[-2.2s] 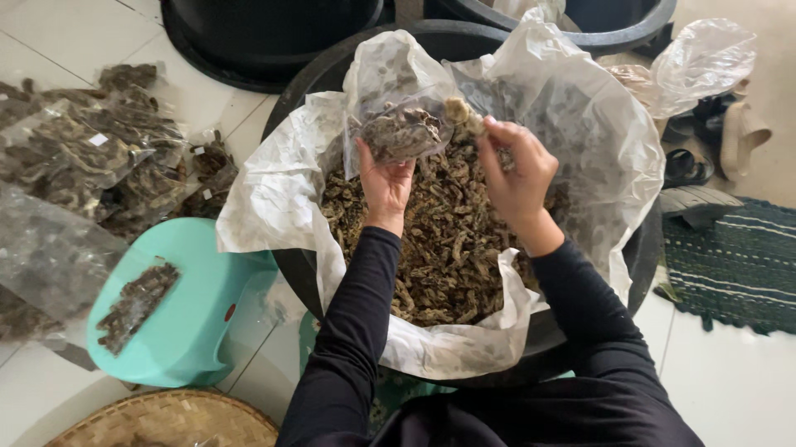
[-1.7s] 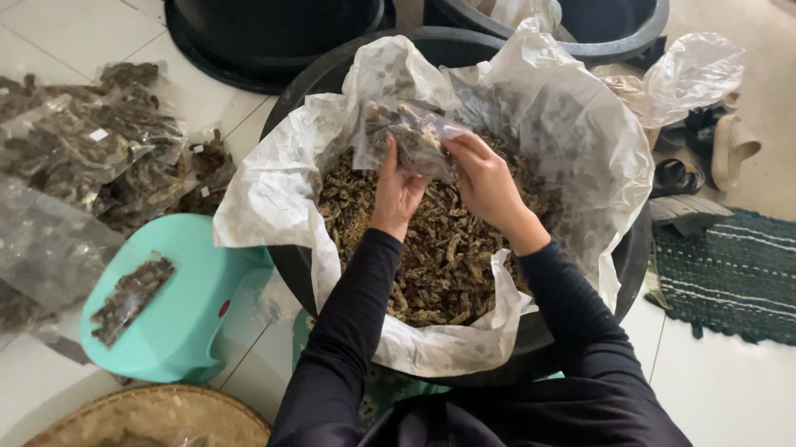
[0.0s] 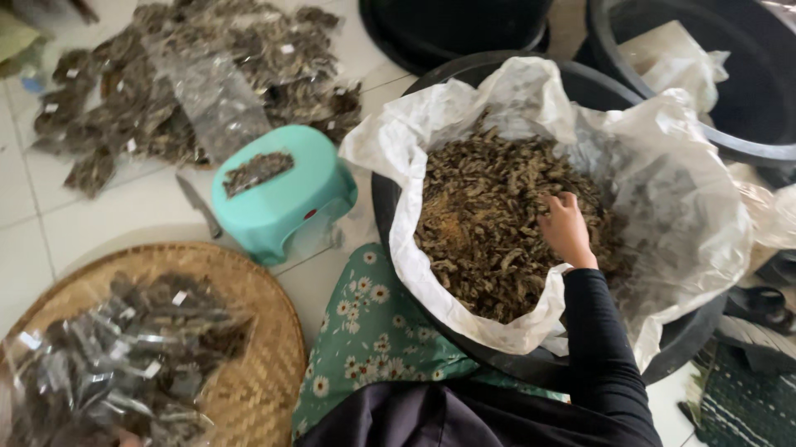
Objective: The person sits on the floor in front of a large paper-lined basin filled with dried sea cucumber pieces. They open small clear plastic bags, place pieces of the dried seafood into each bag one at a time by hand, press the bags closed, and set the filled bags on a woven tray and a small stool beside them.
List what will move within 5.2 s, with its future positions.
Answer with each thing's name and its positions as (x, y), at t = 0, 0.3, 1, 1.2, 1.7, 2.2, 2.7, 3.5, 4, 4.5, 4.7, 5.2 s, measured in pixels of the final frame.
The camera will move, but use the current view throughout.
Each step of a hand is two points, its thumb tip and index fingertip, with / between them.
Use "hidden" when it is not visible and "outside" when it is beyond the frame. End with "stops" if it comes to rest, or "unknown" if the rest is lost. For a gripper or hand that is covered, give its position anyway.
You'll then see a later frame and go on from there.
small clear plastic bag: hidden hidden hidden hidden (320, 238) (602, 207) (601, 235) (516, 201) (540, 166) (558, 166) (544, 163) (555, 217)
right hand: (541, 217)/(547, 196) (548, 220)/(555, 202) (545, 257)/(553, 235) (548, 257)/(554, 237) (541, 258)/(547, 238) (662, 224)/(661, 210) (696, 226)/(681, 216) (565, 223)/(572, 212) (542, 232)/(544, 217) (538, 230)/(552, 194) (532, 226)/(535, 197) (529, 223)/(559, 187)

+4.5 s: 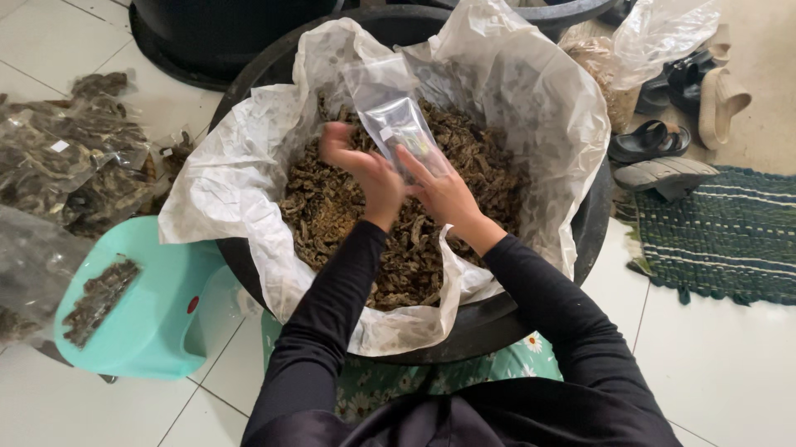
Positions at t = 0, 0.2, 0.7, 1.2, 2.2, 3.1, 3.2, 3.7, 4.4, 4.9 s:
small clear plastic bag: (393, 118) (383, 121) (417, 171) (425, 173) (413, 182) (410, 183) (410, 181) (397, 189) (397, 195) (410, 193)
left hand: (382, 155)/(355, 125) (369, 140)/(404, 135) (384, 133)/(374, 108) outside outside outside outside outside (98, 429)/(99, 437) outside
right hand: (415, 190)/(402, 151) (410, 187)/(395, 159) (397, 192)/(401, 141) (406, 181)/(408, 137) (400, 195)/(395, 154) (396, 197)/(389, 160) (397, 196)/(389, 160) (389, 205)/(377, 172) (388, 210)/(372, 181) (399, 205)/(383, 179)

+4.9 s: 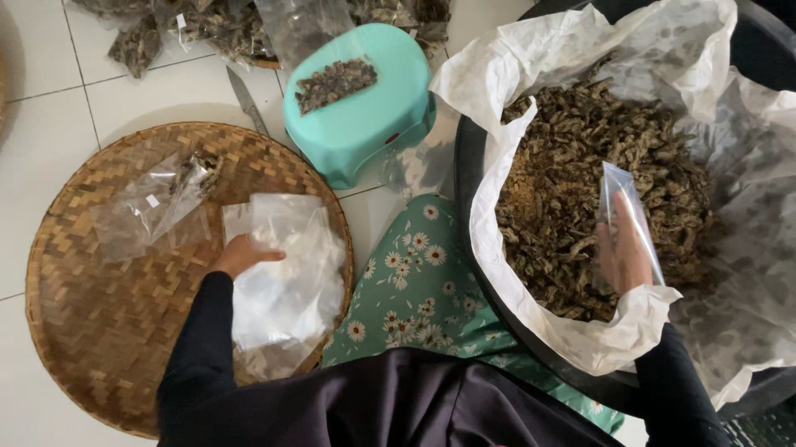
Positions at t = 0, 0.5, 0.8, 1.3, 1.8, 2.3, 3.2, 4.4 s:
small clear plastic bag: (628, 226) (630, 226) (636, 227) (642, 229) (627, 224) (607, 223) (618, 224) (747, 242)
thick stack of empty plastic bags: (284, 273) (289, 216) (398, 128) (440, 145) (419, 156) stops
thin stack of empty plastic bags: hidden hidden (260, 282) (260, 282) (260, 282) (254, 274) (283, 259) (390, 108)
left hand: (286, 256)/(260, 244) (275, 207)/(278, 188) (388, 125)/(381, 106) (445, 156)/(427, 111) (155, 215)/(95, 204) (218, 265)/(176, 263) (277, 268)/(231, 260) (396, 170)/(351, 127)
right hand: (604, 225)/(618, 194) (606, 226)/(624, 195) (613, 224)/(626, 189) (621, 231)/(631, 195) (606, 224)/(625, 193) (590, 226)/(604, 196) (596, 222)/(611, 190) (734, 234)/(774, 214)

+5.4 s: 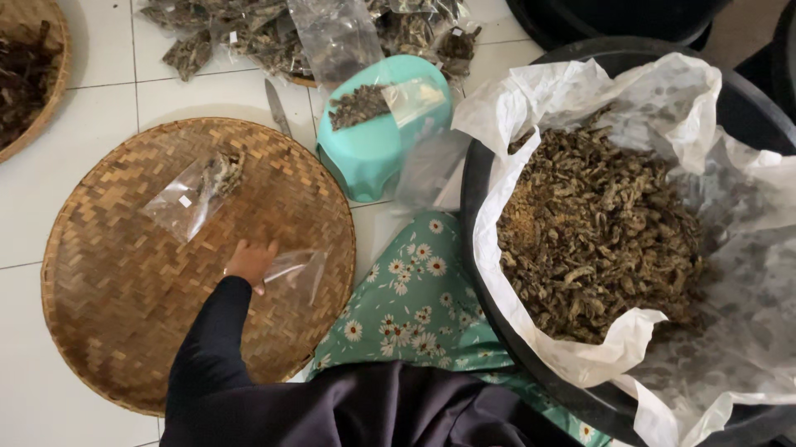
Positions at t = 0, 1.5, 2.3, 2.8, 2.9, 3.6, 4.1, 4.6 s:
small clear plastic bag: hidden (687, 355) (758, 292) (703, 286) (700, 285) (660, 233) (661, 225) (611, 165)
partly filled clear bag with white label: (197, 194) (192, 189) (474, 111) (524, 127) (531, 129) (567, 140) stops
left hand: (261, 291)/(275, 242) (250, 169)/(264, 147) (424, 110)/(445, 95) (638, 121)/(648, 109) (669, 137)/(676, 134) (681, 200)/(702, 178) (684, 203)/(674, 153) (588, 122)/(562, 103)
right hand: (772, 283)/outside (689, 326)/(711, 315) (743, 287)/(778, 269) (676, 278)/(709, 258) (675, 276)/(706, 256) (654, 229)/(642, 218) (622, 227)/(645, 197) (558, 309)/(534, 261)

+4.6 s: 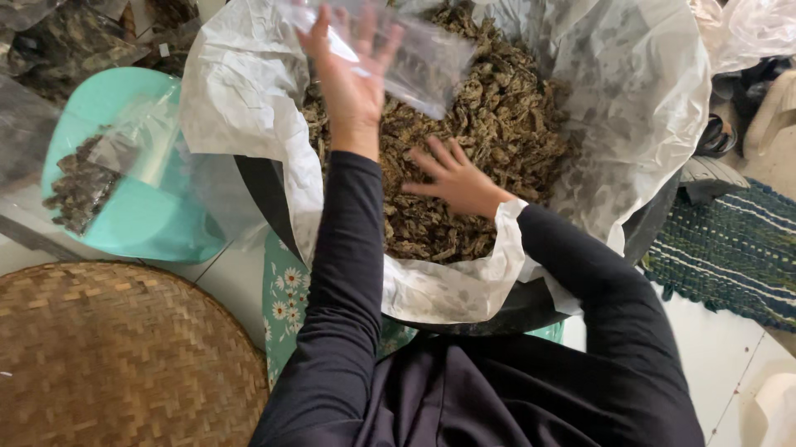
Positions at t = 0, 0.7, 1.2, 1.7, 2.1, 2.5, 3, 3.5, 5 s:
small clear plastic bag: (392, 52) (426, 62) (422, 62) (426, 58) (410, 58) (374, 62) (397, 52) (431, 66) (413, 65)
handful of dried sea cucumber pieces: hidden (522, 114) (537, 16) (510, 15) hidden hidden hidden hidden hidden
handful of dried sea cucumber pieces: hidden hidden hidden hidden hidden hidden (455, 215) (576, 13) (535, 48)
left hand: (324, 25)/(297, 10) (362, 61)/(393, 56) (361, 75)/(398, 78) (358, 86)/(391, 81) (339, 80)/(384, 69) (304, 56)/(355, 44) (322, 51)/(375, 33) (363, 72)/(409, 64) (363, 74)/(395, 55)
right hand: (453, 215)/(404, 188) (501, 131)/(507, 115) (525, 29)/outside (485, 31)/outside (505, 14)/(512, 29) (381, 260)/(331, 224) (467, 250)/(443, 238) (581, 9)/outside (554, 54)/(556, 27)

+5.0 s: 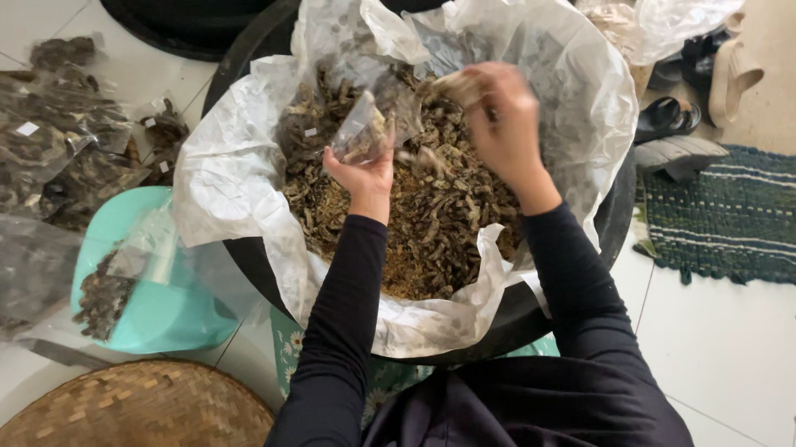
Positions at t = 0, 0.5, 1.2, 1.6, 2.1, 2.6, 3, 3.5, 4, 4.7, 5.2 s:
small clear plastic bag: (371, 127) (379, 139) (385, 147) (385, 147) (383, 145) (385, 143) (387, 144) (378, 137) (371, 122) (409, 132) (358, 126)
left hand: (328, 145)/(353, 122) (330, 132)/(350, 112) (336, 134)/(357, 127) (334, 135)/(356, 122) (329, 136)/(353, 121) (334, 123)/(356, 115) (334, 124)/(356, 117) (325, 125)/(358, 109) (323, 110)/(344, 98) (383, 116)/(404, 109) (323, 110)/(335, 91)
right hand: (474, 89)/(466, 70) (451, 124)/(445, 125) (434, 148)/(437, 140) (432, 143)/(437, 134) (417, 185)/(426, 141) (408, 180)/(409, 172) (416, 168)/(413, 160) (436, 164)/(435, 148) (436, 117)/(436, 98) (438, 157)/(430, 145) (413, 191)/(408, 175)

